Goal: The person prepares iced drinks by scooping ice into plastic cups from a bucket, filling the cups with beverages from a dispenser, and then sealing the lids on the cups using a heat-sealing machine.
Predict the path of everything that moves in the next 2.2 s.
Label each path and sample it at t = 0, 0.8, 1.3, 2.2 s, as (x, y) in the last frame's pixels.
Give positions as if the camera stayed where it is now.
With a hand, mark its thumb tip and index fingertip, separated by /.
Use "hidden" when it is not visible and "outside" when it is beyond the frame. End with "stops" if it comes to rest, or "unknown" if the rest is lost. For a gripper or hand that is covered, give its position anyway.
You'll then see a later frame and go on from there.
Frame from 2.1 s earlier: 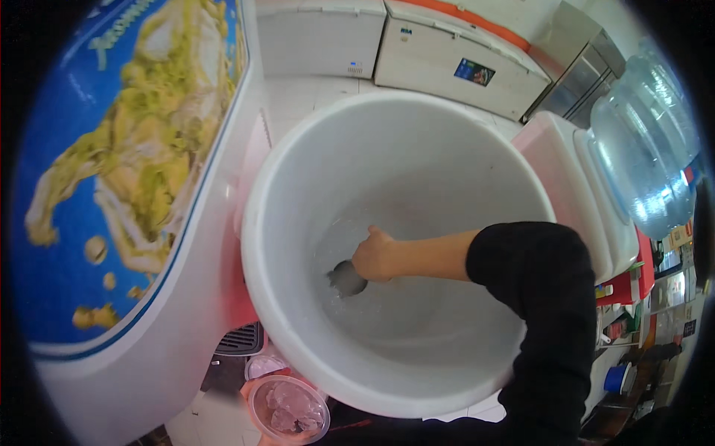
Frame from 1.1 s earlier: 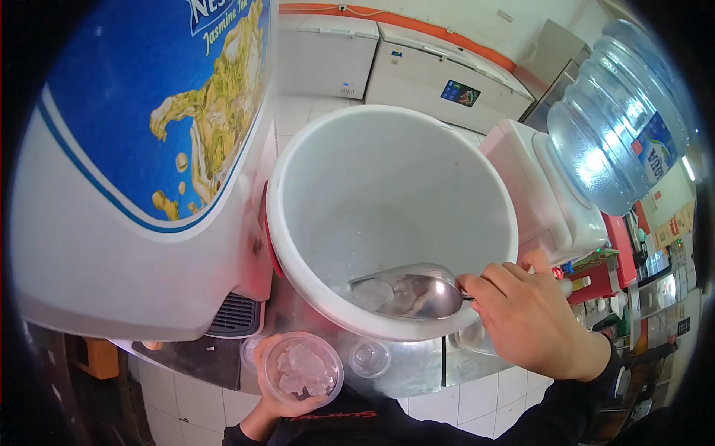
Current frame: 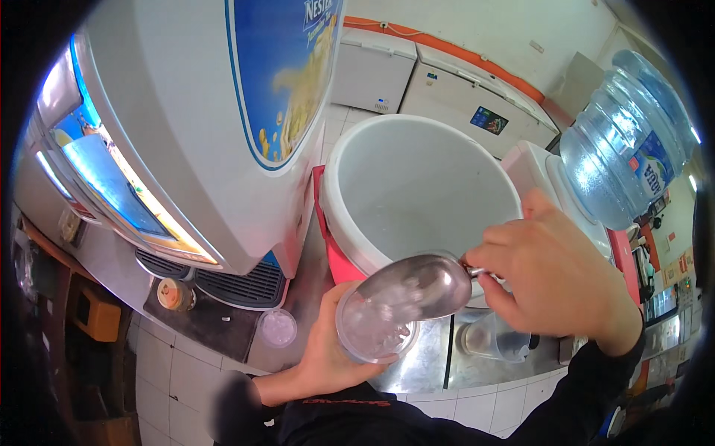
metal ice scoop: (416, 289) (413, 225) (364, 274) (424, 261)
clear plastic cup: (377, 327) (324, 313) (323, 309) (320, 301)
clear plastic cup: (383, 340) (383, 340) (372, 339) (344, 337)
left hand: (388, 357)/(357, 283) (340, 328)/(305, 306) (365, 367)/(346, 345) (362, 364)/(334, 310)
right hand: (499, 282)/(486, 271) (427, 217)/(425, 215) (398, 271)/(397, 272) (485, 295)/(473, 262)

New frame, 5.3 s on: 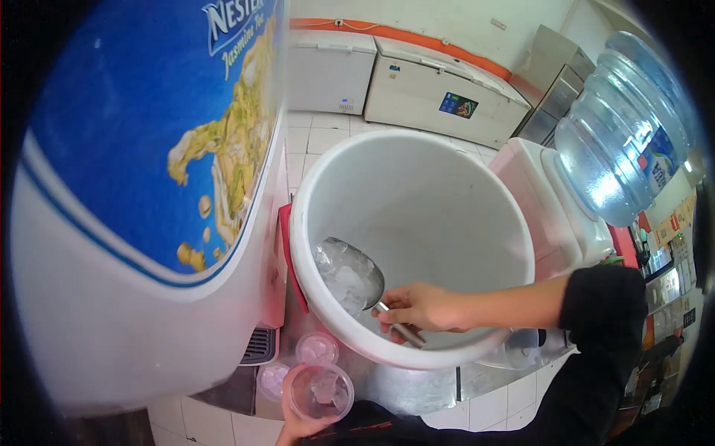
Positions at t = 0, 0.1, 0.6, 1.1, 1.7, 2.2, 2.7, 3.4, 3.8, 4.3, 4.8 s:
metal ice scoop: (351, 275) (361, 284) (403, 310) (406, 310) (404, 303) (428, 271) (474, 228) (477, 230) (461, 244) (509, 201) (489, 215)
clear plastic cup: (320, 391) (325, 394) (339, 412) (341, 416) (329, 410) (352, 213) (430, 254) (422, 252) (428, 258) (413, 239) (422, 253)
left hand: (343, 421)/(301, 367) (347, 422)/(304, 365) (358, 440)/(321, 383) (360, 444)/(322, 386) (354, 436)/(306, 382) (383, 255)/(306, 171) (433, 298)/(417, 222) (436, 290)/(405, 219) (438, 298)/(407, 229) (428, 278)/(391, 202) (430, 296)/(400, 217)
right hand: (377, 315)/(375, 322) (400, 318)/(401, 324) (458, 322)/(450, 308) (461, 322)/(453, 307) (459, 310)/(452, 299) (480, 274)/(474, 287) (519, 219)/(532, 225) (527, 236)/(523, 239) (508, 238)/(497, 230) (554, 203)/(551, 217) (546, 207)/(539, 205)

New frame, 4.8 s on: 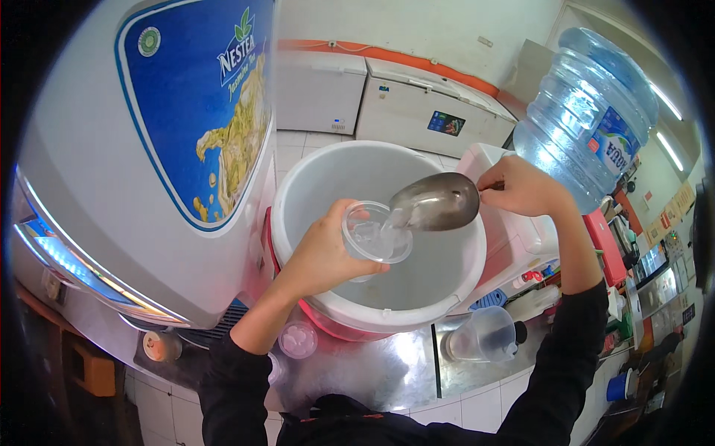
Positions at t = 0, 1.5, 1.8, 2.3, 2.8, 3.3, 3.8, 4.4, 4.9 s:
metal ice scoop: (436, 203) (390, 292) (405, 292) (427, 266) (437, 205) hidden hidden hidden hidden
clear plastic cup: (375, 233) (332, 203) (342, 208) (361, 220) (374, 230) (330, 269) (126, 372) (122, 326) (122, 326)
left hand: (383, 268)/(358, 206) (353, 234)/(310, 172) (358, 241)/(323, 177) (369, 250)/(344, 189) (378, 271)/(371, 202) (335, 334)/(312, 221) (147, 388)/(117, 360) (127, 340)/(109, 344) (286, 377)/(261, 341)
right hand: (485, 192)/(484, 193) (441, 294)/(441, 287) (463, 298)/(458, 283) (473, 249)/(472, 255) (485, 201)/(498, 212) (428, 183)/(426, 179) outside unknown

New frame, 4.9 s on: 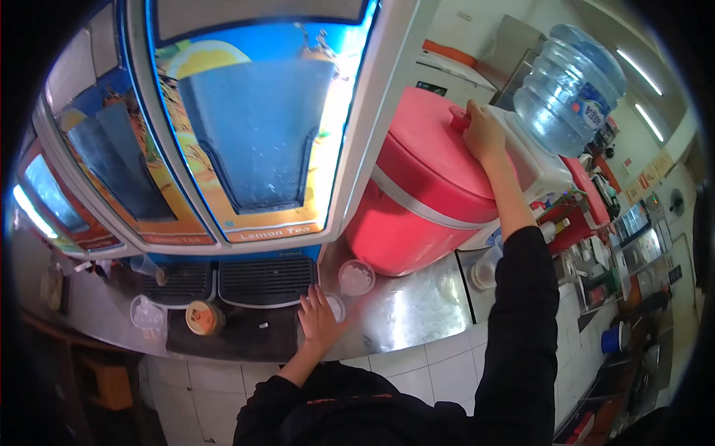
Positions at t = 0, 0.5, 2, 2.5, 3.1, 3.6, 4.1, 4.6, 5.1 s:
clear plastic cup: (356, 278) (351, 283) (154, 354) (185, 344) (199, 334) stops
clear plastic cup: (334, 309) (262, 342) (118, 301) stops
red ice bucket lid: (441, 139) (457, 166) hidden hidden hidden hidden hidden hidden hidden
small clear measuring cup: (147, 268) (147, 268) (150, 269) (165, 263) stops
left hand: (344, 321)/(317, 288) (279, 357)/(240, 322) (148, 364)/(125, 336) (173, 361)/(153, 329) (189, 353)/(169, 321) (197, 345)/(176, 315) (198, 346)/(175, 316) (197, 350)/(166, 312) (196, 349)/(166, 312)
right hand: (471, 120)/(470, 110) (354, 292)/(346, 258) (150, 275)/(161, 264) (166, 253)/(184, 254) stops

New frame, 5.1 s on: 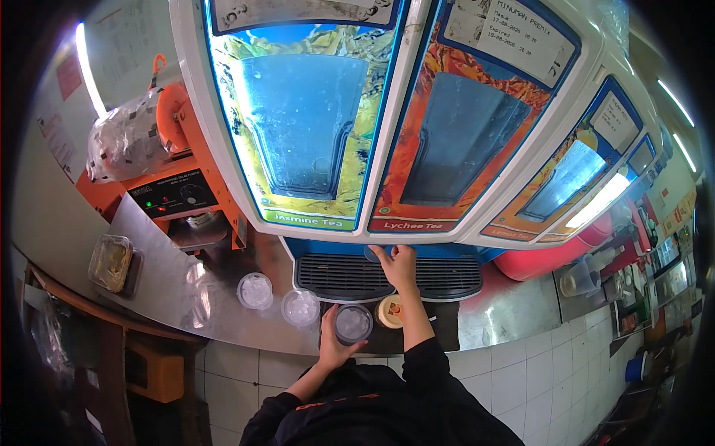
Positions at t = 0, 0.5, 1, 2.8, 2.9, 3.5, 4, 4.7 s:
clear plastic cup: (353, 323) (353, 323) (353, 322) (353, 323) (353, 323) (340, 277) (358, 278) (344, 276)
small clear measuring cup: (375, 253) (375, 253) (373, 253) (374, 252) (374, 252) (383, 256) (392, 269) (380, 268)
right hand: (369, 245)/(389, 250) (370, 245)/(390, 251) (370, 245)/(390, 251) (369, 245)/(391, 253) (369, 245)/(391, 253) (376, 253)/(388, 242) (407, 279)/(403, 254) (389, 281)/(392, 259)

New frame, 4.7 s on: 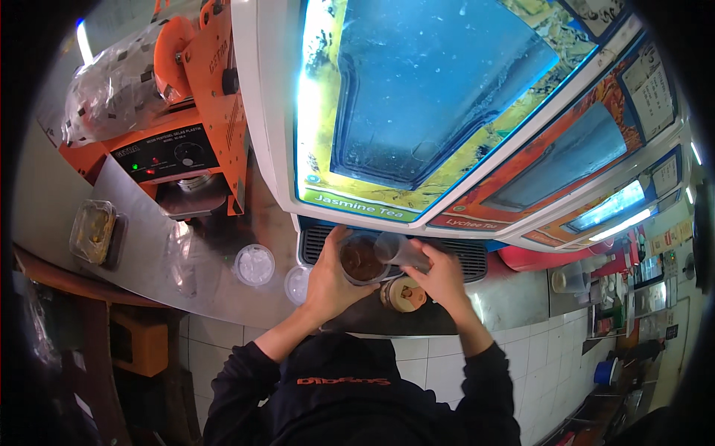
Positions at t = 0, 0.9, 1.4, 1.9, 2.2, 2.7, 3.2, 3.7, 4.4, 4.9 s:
clear plastic cup: (364, 259) (359, 260) (326, 258) (263, 209) (277, 209) stops
small clear measuring cup: (400, 251) (392, 255) (373, 249) (338, 235) (342, 239) (343, 232) (342, 229) stops
left hand: (373, 285)/(343, 225) (368, 288)/(344, 228) (342, 283)/(308, 225) (276, 227)/(246, 183) (286, 223)/(265, 185) (274, 272)/(255, 227) (272, 285)/(250, 241) stops
right hand: (408, 265)/(414, 242) (409, 267)/(410, 239) (388, 273)/(389, 240) (341, 231)/(348, 222) (348, 232)/(357, 221) (344, 224)/(354, 215) (340, 221)/(354, 212) stops

